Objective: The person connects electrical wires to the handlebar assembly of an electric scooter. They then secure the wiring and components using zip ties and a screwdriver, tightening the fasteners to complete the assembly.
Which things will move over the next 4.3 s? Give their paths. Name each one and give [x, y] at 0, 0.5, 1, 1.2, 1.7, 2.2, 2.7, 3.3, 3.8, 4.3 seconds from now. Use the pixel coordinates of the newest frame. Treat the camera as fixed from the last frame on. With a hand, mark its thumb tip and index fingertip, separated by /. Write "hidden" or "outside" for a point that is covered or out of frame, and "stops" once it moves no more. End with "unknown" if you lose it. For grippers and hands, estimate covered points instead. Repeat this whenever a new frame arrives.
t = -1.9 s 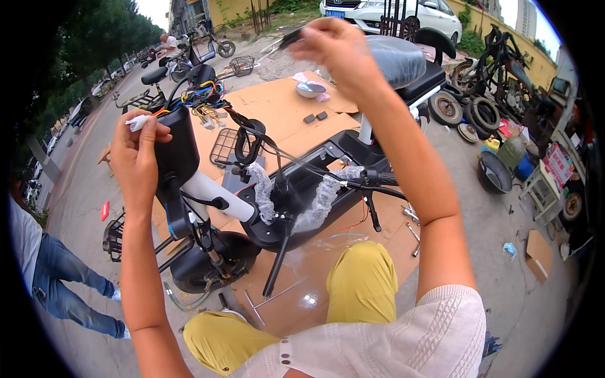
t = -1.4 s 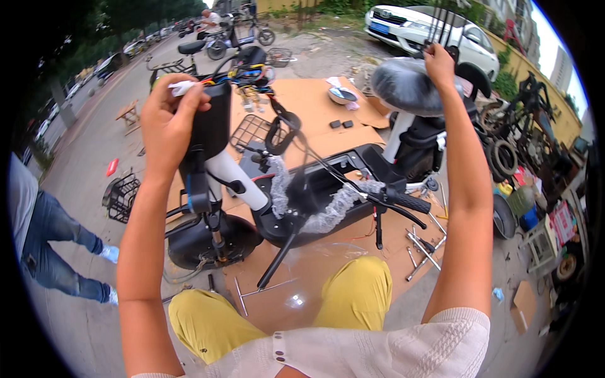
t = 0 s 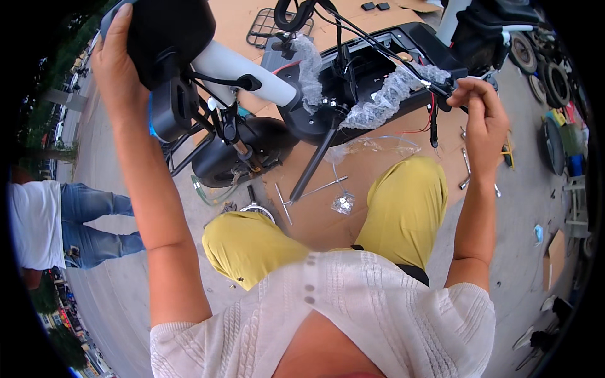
left hand: [131, 8]/[143, 0] [164, 20]/[164, 14] [242, 121]/[246, 113] [254, 95]/[255, 90] [258, 92]/[251, 90] [260, 89]/[245, 90] [250, 86]/[239, 91] [249, 85]/[235, 89] [248, 82]/[224, 89] [245, 86]/[222, 89]
right hand: [474, 96]/[461, 86] [332, 115]/[320, 109] [271, 83]/[265, 61] [268, 84]/[261, 66] [265, 84]/[259, 71] [265, 84]/[253, 73] [256, 86]/[248, 71] [253, 86]/[246, 73] [251, 86]/[247, 74] [255, 86]/[250, 69]

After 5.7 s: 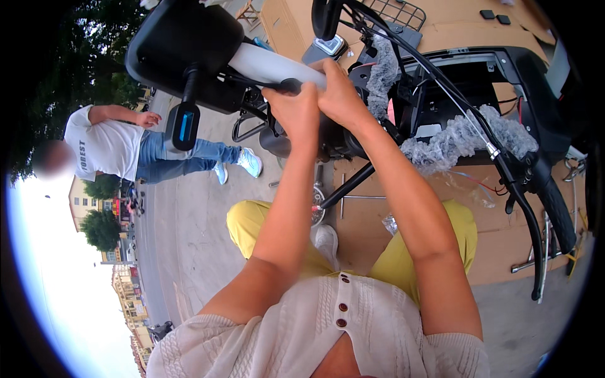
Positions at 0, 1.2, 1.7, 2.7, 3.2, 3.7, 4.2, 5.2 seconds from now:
black rubber cable grommet: [291, 85] [315, 78] hidden hidden [317, 80] [314, 83] [310, 83] [307, 83]
left hand: [306, 82]/[283, 83] [320, 90]/[304, 82] [330, 88]/[324, 72] [324, 88]/[326, 76] [321, 89]/[322, 77] [317, 90]/[316, 75] stops
right hand: [308, 85]/[313, 68] [326, 87]/[326, 60] [323, 90]/[322, 60] [320, 89]/[323, 59] [311, 83]/[323, 65] [316, 81]/[321, 65] [316, 82]/[316, 64] [320, 85]/[318, 65]

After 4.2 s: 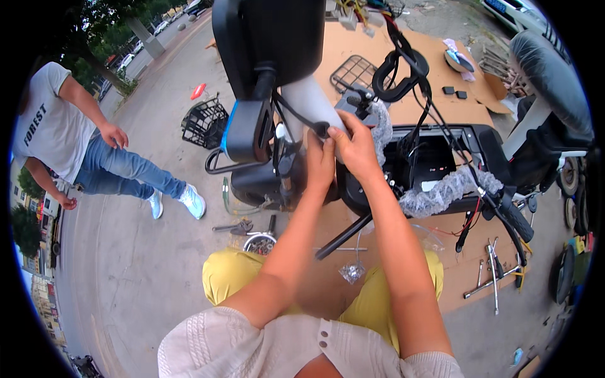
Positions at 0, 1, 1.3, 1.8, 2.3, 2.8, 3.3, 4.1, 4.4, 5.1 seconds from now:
left hand: [331, 132]/[322, 121] [328, 136]/[322, 121] [324, 136]/[321, 122] [323, 136]/[322, 126] [325, 136]/[322, 123] [329, 136]/[324, 126] [336, 139]/[331, 124] [325, 131]/[335, 120] [318, 130]/[332, 118] [305, 133]/[317, 119]
right hand: [332, 128]/[333, 112] [335, 133]/[336, 114] [334, 133]/[333, 112] [333, 137]/[328, 111] [330, 136]/[330, 111] [333, 136]/[332, 112] [346, 141]/[347, 108] [340, 140]/[345, 108] [333, 140]/[339, 108] [316, 137]/[322, 109]

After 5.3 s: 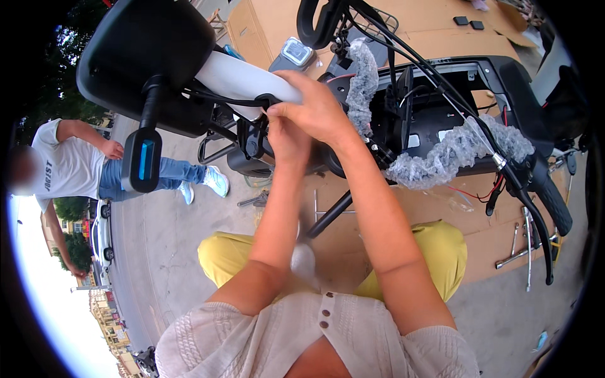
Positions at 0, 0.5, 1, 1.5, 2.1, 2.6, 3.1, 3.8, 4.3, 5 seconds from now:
left hand: [266, 107]/[283, 87] [261, 105]/[266, 101] [266, 108]/[263, 103] [270, 115]/[261, 99] [265, 114]/[256, 95] [266, 111]/[257, 91] [268, 112]/[256, 99] [268, 116]/[260, 99] [270, 112]/[251, 101] [269, 106]/[255, 103]
right hand: [274, 111]/[278, 75] [283, 105]/[279, 71] [282, 102]/[280, 74] [284, 100]/[283, 76] [286, 105]/[282, 79] [290, 107]/[281, 79] [291, 107]/[281, 77] [284, 108]/[284, 76] stops

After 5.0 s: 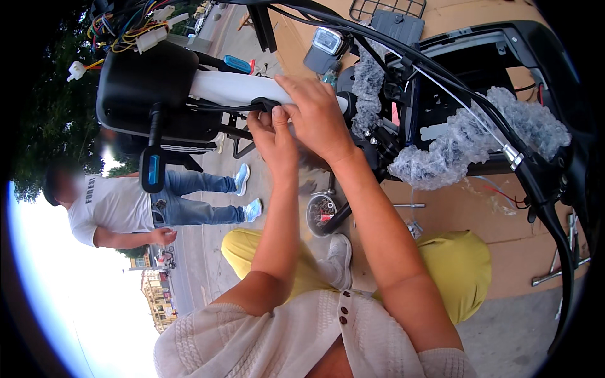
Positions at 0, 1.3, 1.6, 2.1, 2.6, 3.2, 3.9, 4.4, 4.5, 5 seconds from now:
black rubber cable grommet: [265, 104] [271, 105] [273, 105] [272, 105] [273, 104] [272, 100] [277, 98] [281, 96] [282, 96] [288, 90]
left hand: [274, 106]/[265, 103] [296, 99]/[286, 95] [291, 98]/[284, 95] [290, 99]/[281, 94] [292, 96]/[282, 89] [298, 104]/[283, 87] [293, 99]/[283, 87] [288, 103]/[290, 89] [285, 106]/[289, 89] [294, 108]/[290, 82]
right hand: [287, 105]/[281, 78] [278, 114]/[284, 74] [281, 110]/[284, 72] [279, 112]/[285, 73] [277, 110]/[284, 77] [276, 102]/[282, 80] [294, 92]/[286, 68] [298, 99]/[287, 69] [297, 103]/[285, 67] [299, 101]/[281, 62]

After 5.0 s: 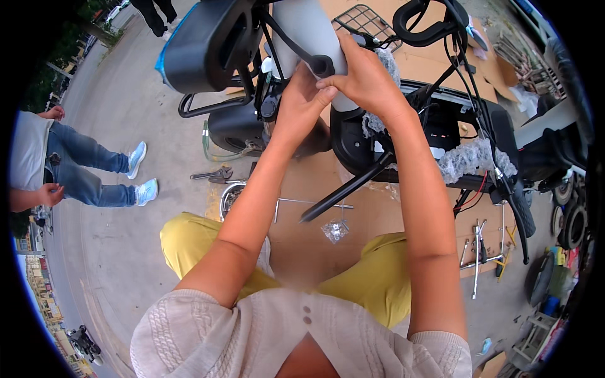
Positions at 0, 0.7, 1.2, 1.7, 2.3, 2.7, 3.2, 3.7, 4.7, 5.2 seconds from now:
black rubber cable grommet: [321, 65] [322, 66] [312, 64] [310, 62] [305, 62] [300, 60] [302, 62] [303, 64] [313, 67] [317, 66]
left hand: [335, 86]/[320, 58] [340, 71]/[323, 63] [329, 68]/[313, 64] [330, 65]/[317, 57] [323, 60]/[311, 56] [311, 59]/[307, 61] [308, 60]/[306, 64] [301, 65]/[302, 62] [328, 77]/[312, 63] [323, 82]/[306, 60]
right hand: [325, 80]/[330, 37] [322, 75]/[333, 42] [326, 73]/[327, 41] [325, 68]/[325, 39] [319, 70]/[318, 43] [312, 75]/[310, 41] [316, 78]/[312, 42] [319, 74]/[310, 35] [333, 77]/[325, 42] [333, 74]/[330, 40]

